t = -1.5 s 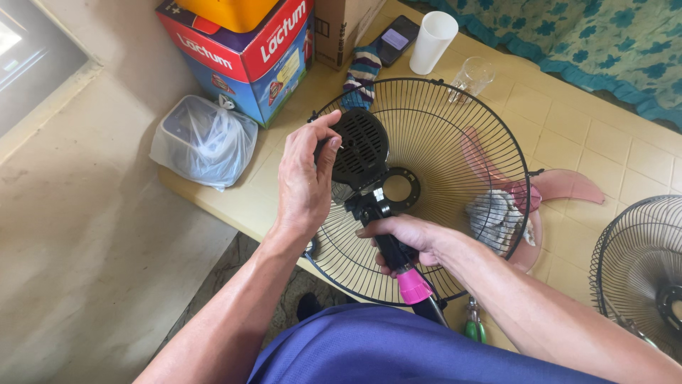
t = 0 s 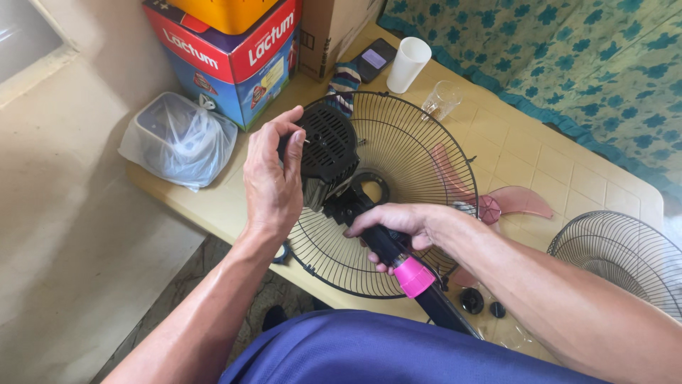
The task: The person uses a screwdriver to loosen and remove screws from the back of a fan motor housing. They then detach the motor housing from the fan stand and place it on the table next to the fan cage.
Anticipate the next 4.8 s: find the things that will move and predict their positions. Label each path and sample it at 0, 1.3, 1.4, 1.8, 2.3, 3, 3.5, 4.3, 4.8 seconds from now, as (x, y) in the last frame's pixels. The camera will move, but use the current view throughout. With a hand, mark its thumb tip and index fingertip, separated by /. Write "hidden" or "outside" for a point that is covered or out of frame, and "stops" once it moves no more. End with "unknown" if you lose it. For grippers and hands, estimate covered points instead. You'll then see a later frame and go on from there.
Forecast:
small silver screw: (306, 142) (291, 153) (287, 153) (297, 156) (289, 156) (294, 156) (294, 159) (296, 163) (294, 165)
left hand: (300, 133)/(295, 129) (285, 148)/(279, 145) (283, 148)/(277, 146) (293, 151)/(288, 150) (281, 152)/(279, 152) (291, 156)/(286, 153) (300, 164)/(298, 151) (295, 173)/(288, 160) (316, 178)/(274, 142)

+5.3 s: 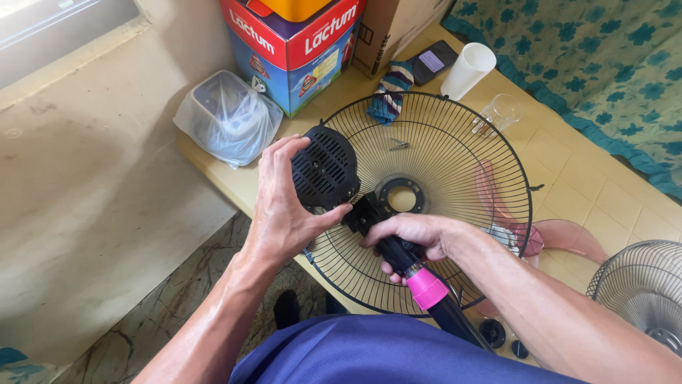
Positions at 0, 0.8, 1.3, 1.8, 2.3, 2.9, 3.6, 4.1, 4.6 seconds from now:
left hand: (344, 208)/(303, 140) (311, 171)/(307, 158) (304, 171)/(296, 165) (300, 177)/(287, 171) (293, 185)/(284, 177) (285, 183)/(279, 175) (286, 187)/(278, 171) (287, 188)/(281, 175) (316, 206)/(286, 174)

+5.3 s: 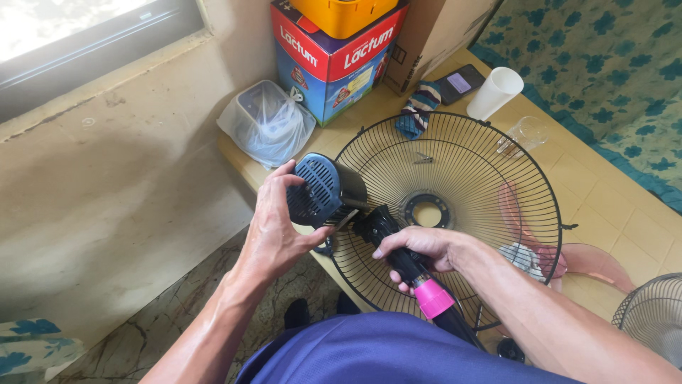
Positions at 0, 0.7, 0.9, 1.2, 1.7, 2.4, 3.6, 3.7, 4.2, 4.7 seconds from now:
black fan motor and stand with pink collar: (378, 228) (379, 229) (381, 228) (386, 225) (396, 227) (405, 227) (399, 233) (399, 232) (400, 236) (398, 238)
small silver screw: hidden (316, 185) (316, 185) (316, 185) (316, 185) (316, 185) (341, 171) (343, 172) (351, 185) hidden
left hand: (328, 231)/(298, 176) (340, 231)/(299, 169) (332, 216)/(295, 169) (317, 192)/(294, 176) (336, 188)/(325, 173) (355, 182)/(304, 146) (365, 224)/(334, 164) (364, 225)/(334, 164) (352, 200)/(344, 178) (344, 198)/(345, 186)
right hand: (377, 254)/(388, 262) (377, 254)/(391, 263) (381, 254)/(393, 261) (386, 251)/(396, 262) (402, 252)/(408, 266) (414, 253)/(426, 271) (410, 256)/(417, 274) (409, 256)/(418, 273) (405, 259)/(416, 276) (404, 261)/(411, 273)

